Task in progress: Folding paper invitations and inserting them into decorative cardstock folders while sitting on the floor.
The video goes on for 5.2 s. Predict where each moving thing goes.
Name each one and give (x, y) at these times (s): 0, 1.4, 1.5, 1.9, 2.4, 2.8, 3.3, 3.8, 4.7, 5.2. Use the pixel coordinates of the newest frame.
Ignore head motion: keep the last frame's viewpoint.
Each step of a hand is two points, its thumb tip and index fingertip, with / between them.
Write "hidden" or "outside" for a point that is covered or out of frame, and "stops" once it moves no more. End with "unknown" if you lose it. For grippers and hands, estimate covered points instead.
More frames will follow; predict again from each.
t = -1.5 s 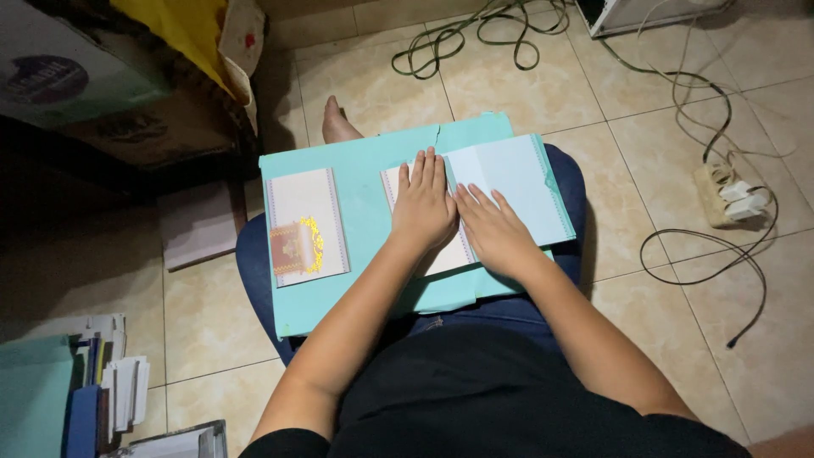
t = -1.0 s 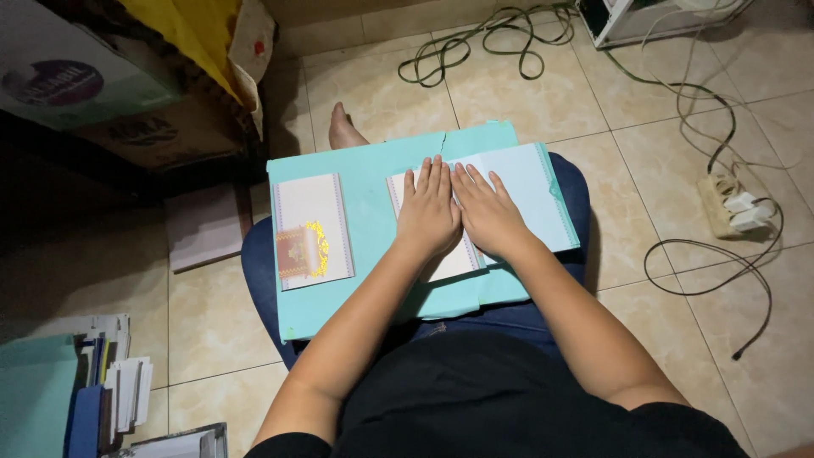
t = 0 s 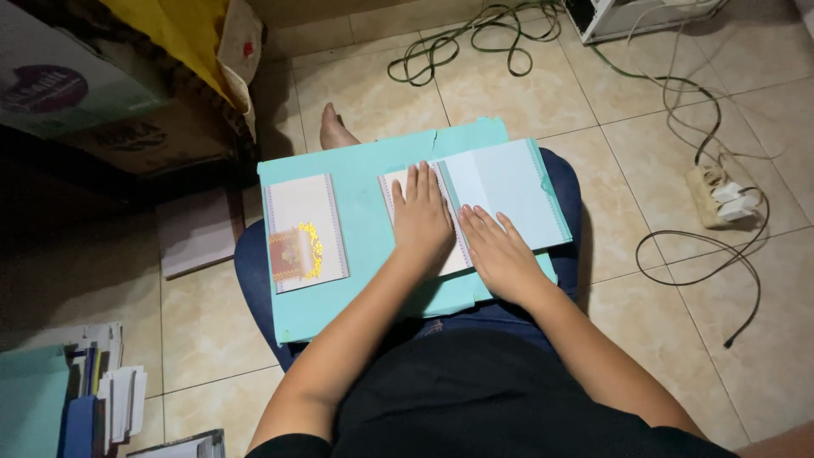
cream invitation card with gold emblem: (426, 221) (425, 218) (426, 217) (426, 219) (432, 225) (424, 237) (330, 218) (306, 227) stops
left hand: (438, 200)/(430, 171) (445, 222)/(432, 189) (446, 222)/(434, 189) (446, 222)/(433, 190) (453, 237)/(462, 203) (469, 278)/(457, 249) (314, 252)/(282, 199) (284, 245)/(260, 219) (482, 236)/(484, 196) (485, 237)/(488, 201)
right hand: (472, 248)/(460, 217) (468, 238)/(452, 209) (470, 242)/(454, 212) (452, 199)/(437, 172) (479, 197)/(467, 179) (482, 199)/(468, 180) (478, 206)/(466, 188) (478, 208)/(465, 191) (477, 207)/(471, 195) (522, 212)/(550, 205)

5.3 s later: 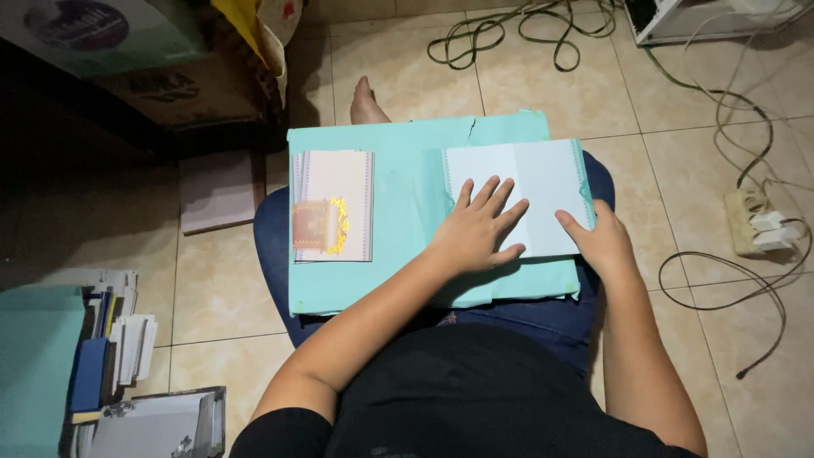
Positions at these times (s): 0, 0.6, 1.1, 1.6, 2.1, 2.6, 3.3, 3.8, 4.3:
cream invitation card with teal flap: (519, 200) (520, 207) (520, 229) (517, 222) (517, 221) (503, 222) (492, 222) (482, 228) (485, 229)
stack of unfolded teal-edged cards: (519, 202) (520, 209) (521, 230) (519, 224) (519, 224) (532, 223) stops
left hand: (522, 248)/(525, 201) (515, 270)/(527, 208) (519, 291)/(533, 225) (518, 287)/(531, 223) (526, 266)/(528, 222) (494, 227)/(515, 222) (465, 210)/(464, 181) (507, 207)/(511, 180) (505, 197)/(507, 165)
right hand: (556, 214)/(586, 211) (571, 225)/(583, 201) (573, 246)/(588, 221) (571, 239)/(591, 216) (583, 241)/(610, 225) (540, 273)/(523, 245) (518, 248)/(517, 216) (525, 249)/(513, 214) (511, 223)/(516, 185)

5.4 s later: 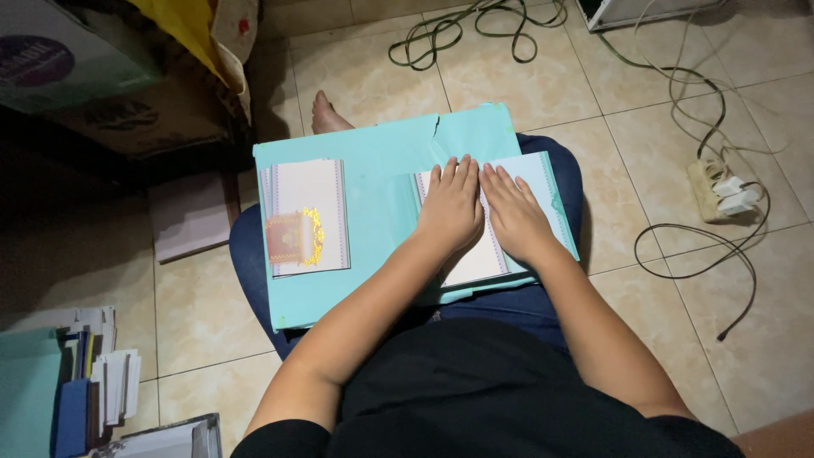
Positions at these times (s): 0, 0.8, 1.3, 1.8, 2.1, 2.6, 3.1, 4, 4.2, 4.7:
left hand: (476, 195)/(473, 163) (473, 193)/(473, 163) (476, 188)/(469, 159) (473, 187)/(467, 157) (486, 207)/(494, 177) (487, 219)/(490, 185) (487, 207)/(488, 174) (475, 226)/(475, 188) (471, 216)/(461, 180) (476, 220)/(465, 181)
right hand: (494, 204)/(481, 173) (490, 198)/(477, 169) (495, 211)/(480, 179) (499, 226)/(489, 193) (499, 232)/(490, 198) (496, 218)/(494, 185) (496, 219)/(495, 185) (494, 215)/(493, 183) (497, 237)/(484, 206) (482, 196)/(472, 166)

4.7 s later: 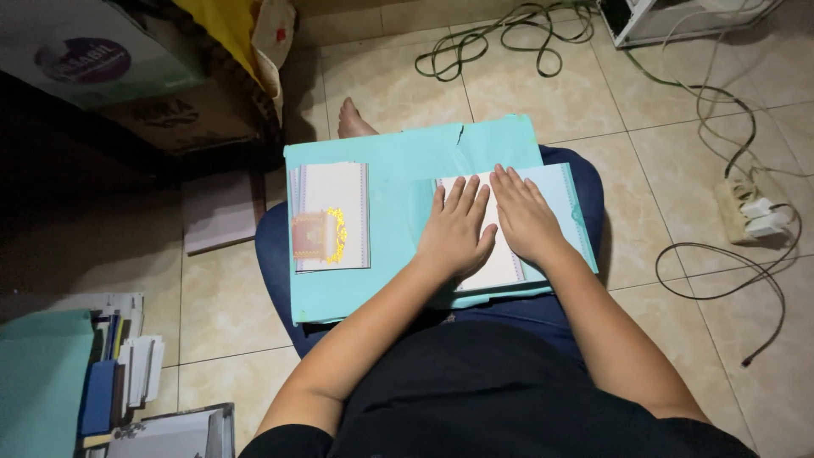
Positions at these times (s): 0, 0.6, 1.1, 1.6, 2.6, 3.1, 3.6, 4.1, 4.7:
cream invitation card with teal flap: (477, 232) (480, 229) (476, 229) (471, 214) (458, 236) (456, 235) (457, 236) (454, 231) (460, 236)
left hand: (495, 227)/(485, 189) (491, 220)/(478, 183) (507, 223)/(511, 217) (446, 210)/(403, 162) (475, 220)/(468, 190) (470, 224)/(465, 194) (472, 224)/(467, 193) (479, 211)/(472, 179) (480, 214)/(484, 181)
right hand: (501, 204)/(492, 175) (518, 273)/(519, 242) (527, 248)/(523, 237) (514, 236)/(516, 215) (506, 265)/(486, 237) (493, 227)/(475, 196) (493, 215)/(479, 186) (501, 252)/(489, 220) (501, 241)/(490, 210)

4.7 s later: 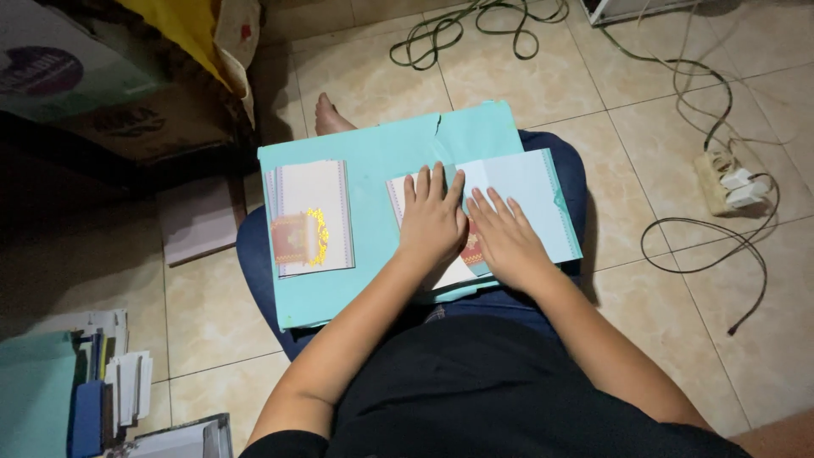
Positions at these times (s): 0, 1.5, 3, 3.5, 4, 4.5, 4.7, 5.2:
left hand: (458, 206)/(460, 172) (452, 207)/(450, 173) (451, 209)/(456, 173) (448, 210)/(451, 196) (441, 218)/(443, 213) (446, 220)/(450, 210) (462, 217)/(461, 200) (449, 212)/(447, 206)
right hand: (481, 232)/(468, 201) (476, 237)/(463, 207) (482, 251)/(469, 217) (464, 199)/(451, 172) (488, 256)/(475, 224) (489, 254)/(479, 212) (498, 242)/(491, 213) (486, 231)/(477, 203)

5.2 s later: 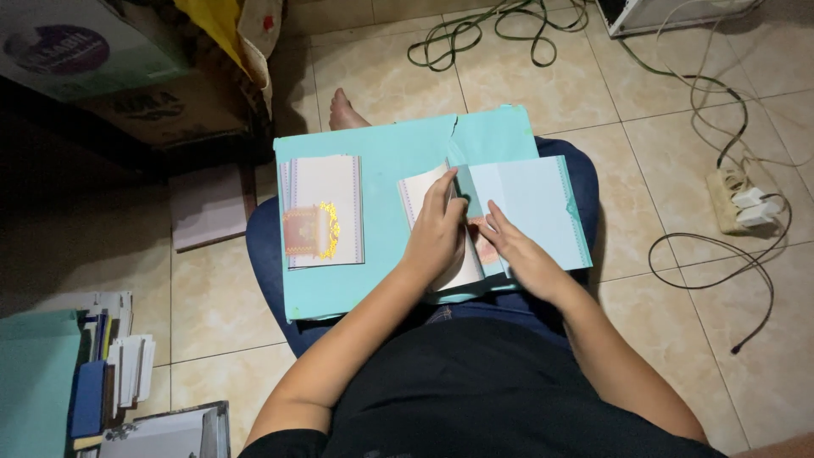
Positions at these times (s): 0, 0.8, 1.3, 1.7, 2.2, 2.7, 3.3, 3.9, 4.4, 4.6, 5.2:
left hand: (463, 213)/(463, 208) (466, 208)/(457, 176) (461, 203)/(455, 170) (462, 203)/(455, 170) (461, 202)/(453, 168) (461, 202)/(458, 167) (461, 199)/(459, 168) (460, 199)/(453, 167) (459, 200)/(455, 166) (459, 200)/(456, 166) (470, 209)/(463, 175)
right hand: (499, 235)/(491, 206) (490, 261)/(475, 232) (485, 244)/(472, 214) (478, 224)/(468, 194) (490, 262)/(476, 231) (475, 223)/(469, 191) (475, 215)/(463, 185) (476, 216)/(467, 184) (489, 258)/(477, 226) (482, 236)/(471, 207) (490, 255)/(477, 221)

